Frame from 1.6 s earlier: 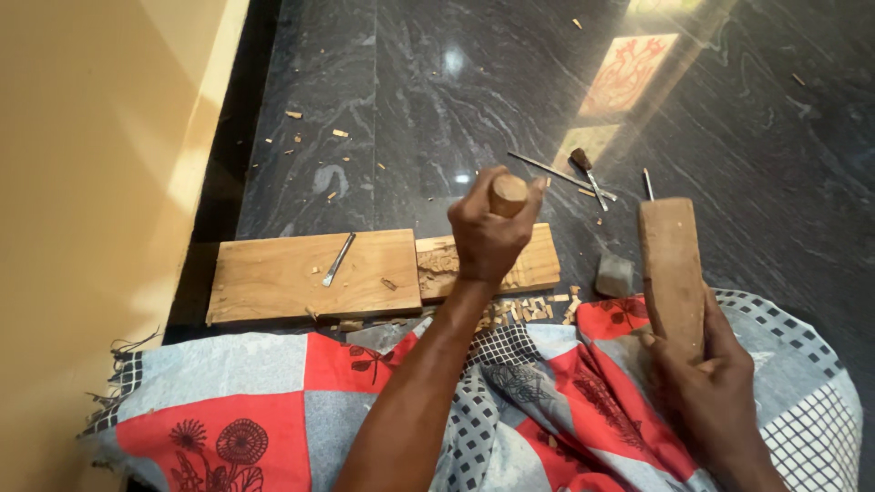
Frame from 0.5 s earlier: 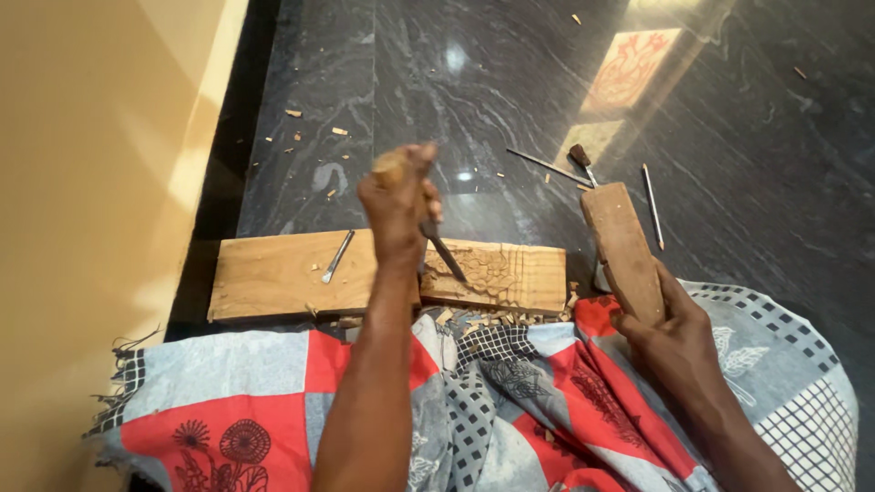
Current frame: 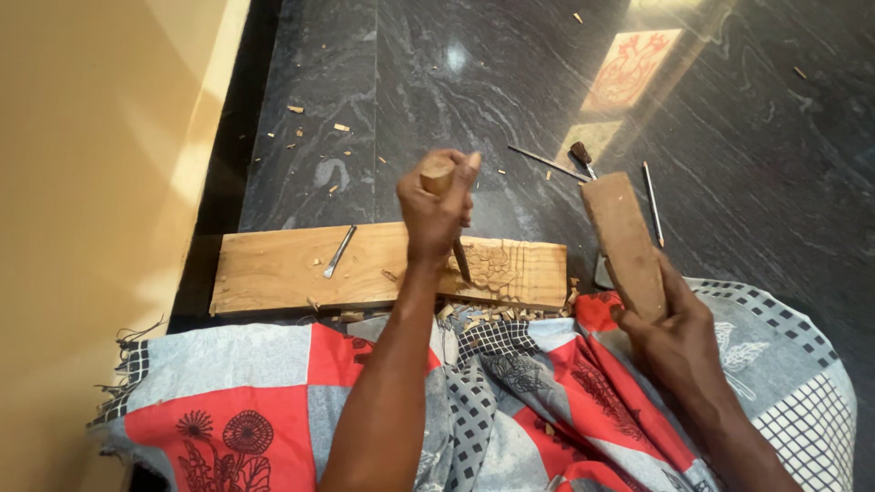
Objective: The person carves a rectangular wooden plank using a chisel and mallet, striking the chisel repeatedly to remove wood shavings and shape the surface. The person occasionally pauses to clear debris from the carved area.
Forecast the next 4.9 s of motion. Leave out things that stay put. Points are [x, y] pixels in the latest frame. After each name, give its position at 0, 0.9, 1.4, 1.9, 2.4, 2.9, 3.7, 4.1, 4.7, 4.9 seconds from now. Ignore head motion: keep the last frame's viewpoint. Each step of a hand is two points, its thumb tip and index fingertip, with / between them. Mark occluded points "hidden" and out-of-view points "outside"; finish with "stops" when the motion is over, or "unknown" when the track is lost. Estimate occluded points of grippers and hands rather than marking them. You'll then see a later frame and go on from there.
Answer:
wooden-handled chisel: [450, 219] [403, 197] [374, 194] [587, 200] [563, 262] [555, 251] [555, 260] [553, 263] [577, 270] [558, 263]
wooden block mallet: [625, 246] [584, 233] [543, 188] [700, 208] [748, 215] [732, 219] [682, 241] [686, 243] [745, 231] [743, 233]
small carved wooden plank: [495, 272] [495, 269] [489, 251] [480, 249] stops
left hand: [472, 156]/[471, 162] [428, 158]/[426, 152] [376, 139]/[354, 128] [620, 205]/[608, 169] [629, 250]/[606, 246] [615, 244]/[601, 228] [606, 253]/[605, 235] [604, 264]/[603, 242] [648, 267]/[644, 265] [619, 244]/[620, 249]
right hand: [621, 313]/[651, 249] [563, 279]/[575, 272] [531, 236]/[569, 219] [666, 269]/[686, 267] [692, 275]/[723, 273] [675, 287]/[707, 253] [644, 310]/[670, 267] [651, 314]/[672, 280] [683, 294]/[719, 263] [688, 295]/[726, 268]

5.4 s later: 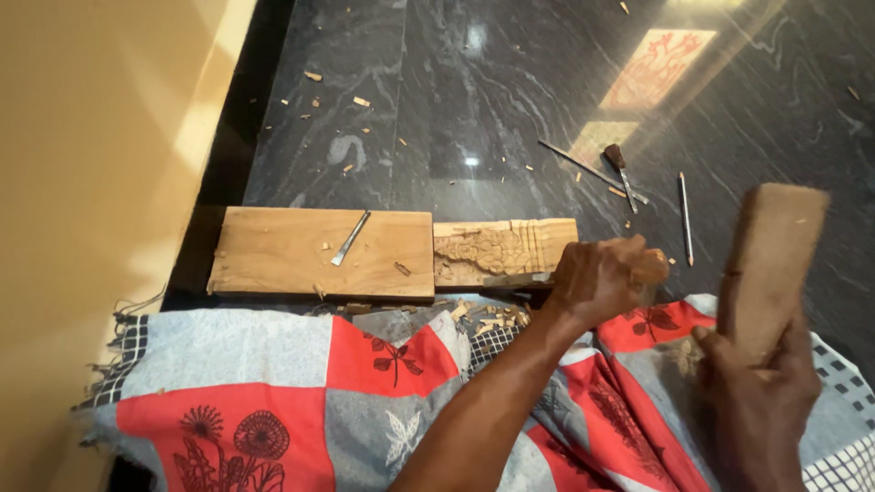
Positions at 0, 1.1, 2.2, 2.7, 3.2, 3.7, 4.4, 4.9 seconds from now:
wooden-handled chisel: [577, 275] [571, 267] [563, 282] [570, 291] [570, 292] [564, 291] [560, 289] [558, 287]
wooden block mallet: [771, 273] [798, 270] [689, 289] [795, 312] [777, 326] [732, 333] [712, 338] [708, 327]
left hand: [641, 270]/[631, 262] [629, 270]/[633, 265] [619, 290]/[619, 276] [640, 304]/[636, 286] [630, 309]/[637, 296] [619, 312]/[620, 292] [611, 318]/[615, 292] [611, 302]/[614, 286]
right hand: [696, 335]/[746, 295] [725, 325]/[779, 291] [655, 342]/[688, 298] [725, 372]/[776, 335] [709, 392]/[775, 345] [654, 383]/[698, 345] [651, 383]/[687, 348] [650, 378]/[685, 345]

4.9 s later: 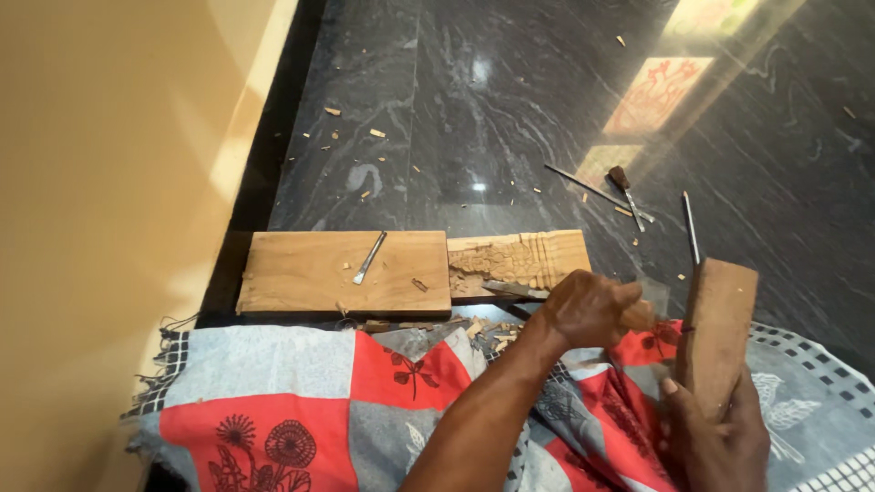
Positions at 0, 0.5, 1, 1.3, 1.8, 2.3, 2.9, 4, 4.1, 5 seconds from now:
wooden-handled chisel: [567, 301] [565, 296] [579, 300] [576, 294] [568, 296] [567, 299] [557, 287] [436, 211] [453, 200] [505, 204]
wooden block mallet: [716, 338] [680, 329] [744, 328] [739, 325] [715, 326] [681, 326] [671, 324] [689, 332] [690, 330] [731, 268]
left hand: [619, 314]/[622, 299] [617, 313]/[619, 294] [647, 315]/[649, 298] [639, 315]/[634, 295] [624, 315]/[624, 296] [622, 324]/[618, 304] [608, 319]/[614, 284] [438, 145]/[435, 158] [463, 128]/[455, 137] [536, 162]/[529, 163]
right hand: [662, 389]/[694, 356] [655, 378]/[691, 330] [695, 370]/[723, 344] [686, 372]/[730, 337] [662, 378]/[708, 336] [658, 377]/[696, 337] [652, 380]/[690, 332] [664, 376]/[690, 342] [665, 376]/[691, 340] [684, 333]/[746, 285]

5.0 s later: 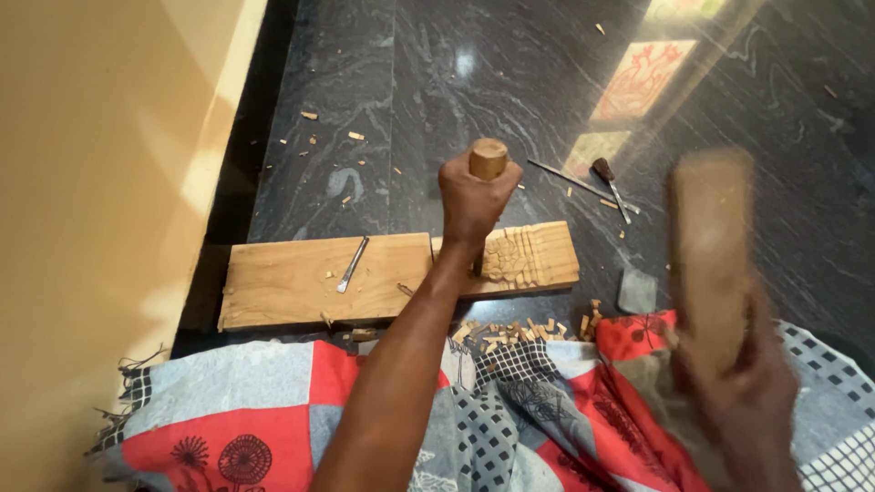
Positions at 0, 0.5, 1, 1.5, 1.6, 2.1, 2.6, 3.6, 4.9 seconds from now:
wooden-handled chisel: [483, 205] [489, 207] [447, 203] [446, 205] [447, 207] [450, 208] [489, 208] [386, 191] [455, 219]
wooden block mallet: [712, 260] [599, 46] [680, 257] [662, 247] [662, 248] [655, 244] [709, 147] [569, 260] [735, 99]
small carved wooden plank: [506, 260] [506, 260] [506, 260] [506, 260] [506, 260] [506, 260] [506, 260] [504, 289] [506, 256]
left hand: [511, 161]/[504, 162] [517, 176]/[510, 171] [453, 136]/[451, 150] [451, 138]/[450, 150] [453, 137]/[451, 151] [461, 140]/[457, 155] [523, 167]/[516, 167] [386, 139]/[384, 121] [474, 174]/[472, 169]
right hand: [668, 329]/[729, 276] [604, 147]/[617, 59] [665, 319]/[679, 279] [650, 309]/[668, 269] [648, 309]/[667, 267] [644, 307]/[662, 262] [665, 235]/[701, 185] [555, 311]/[590, 289] [654, 172]/[715, 129]

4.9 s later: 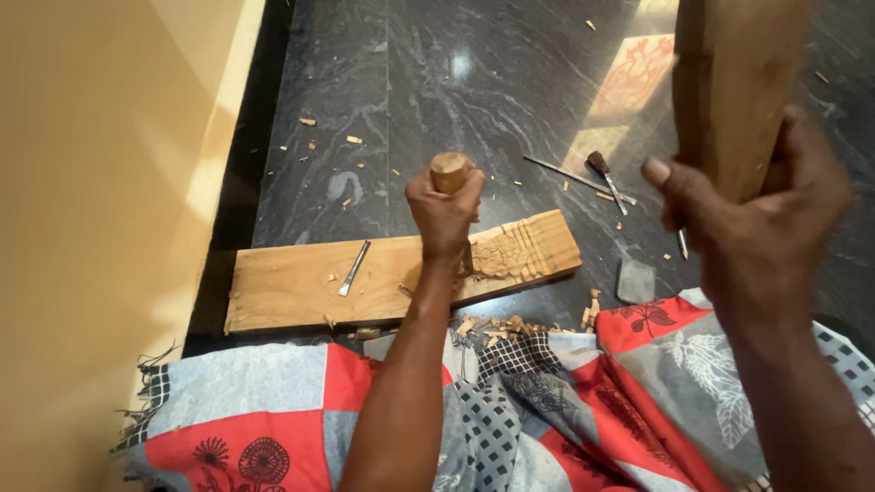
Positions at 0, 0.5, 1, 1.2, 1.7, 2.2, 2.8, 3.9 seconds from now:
wooden-handled chisel: [458, 219] [480, 214] [384, 204] [464, 190] [566, 274] [440, 203] [459, 215] [486, 217]
wooden block mallet: [736, 89] [523, 103] [566, 225] [572, 225] [700, 237] [678, 246] [675, 241] [514, 148]
left hand: [475, 172]/[474, 168] [513, 184]/[502, 177] [376, 150]/[365, 145] [502, 158]/[481, 139] [645, 267]/[614, 255] [463, 146]/[455, 146] [490, 152]/[483, 160] [518, 190]/[511, 188]
right hand: [655, 165]/[717, 120] [577, 175]/[582, 88] [560, 276]/[588, 257] [566, 280]/[586, 262] [666, 297]/[683, 292] [655, 301]/[675, 286] [654, 301]/[674, 287] [588, 184]/[563, 128]

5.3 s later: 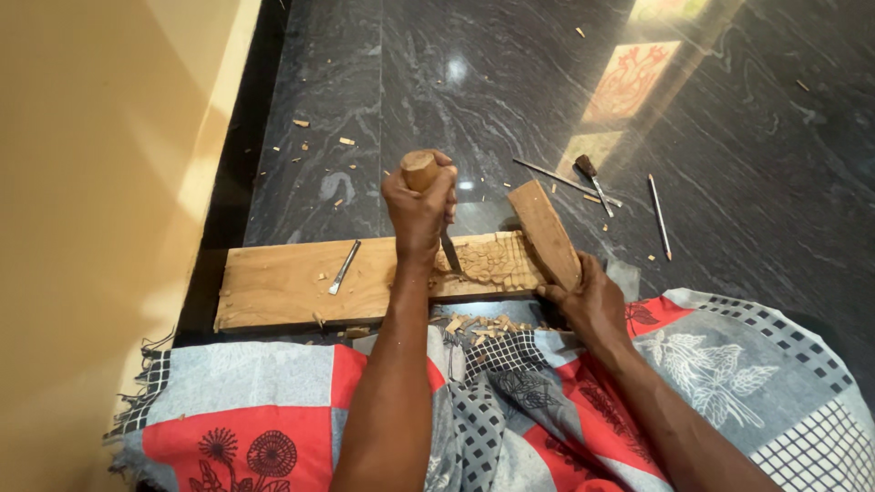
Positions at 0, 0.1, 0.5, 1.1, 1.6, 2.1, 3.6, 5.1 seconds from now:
wooden-handled chisel: [437, 219] [442, 220] [451, 223] [453, 221] [451, 220] [408, 210] [454, 216] [448, 221]
wooden block mallet: [545, 235] [546, 235] [546, 235] [562, 183] [512, 63] [552, 195] [540, 198] [546, 228]
left hand: [452, 169]/[448, 162] [455, 172]/[453, 164] [477, 168]/[474, 174] [475, 177]/[475, 176] [474, 179]/[471, 180] [406, 151]/[398, 154] [475, 180]/[470, 176] [480, 174]/[476, 174]
right hand: [539, 289]/[575, 253] [539, 288]/[574, 256] [540, 289]/[572, 256] [548, 248]/[584, 207] [523, 138]/[533, 33] [564, 260]/[589, 192] [542, 266]/[583, 192] [541, 279]/[578, 234]

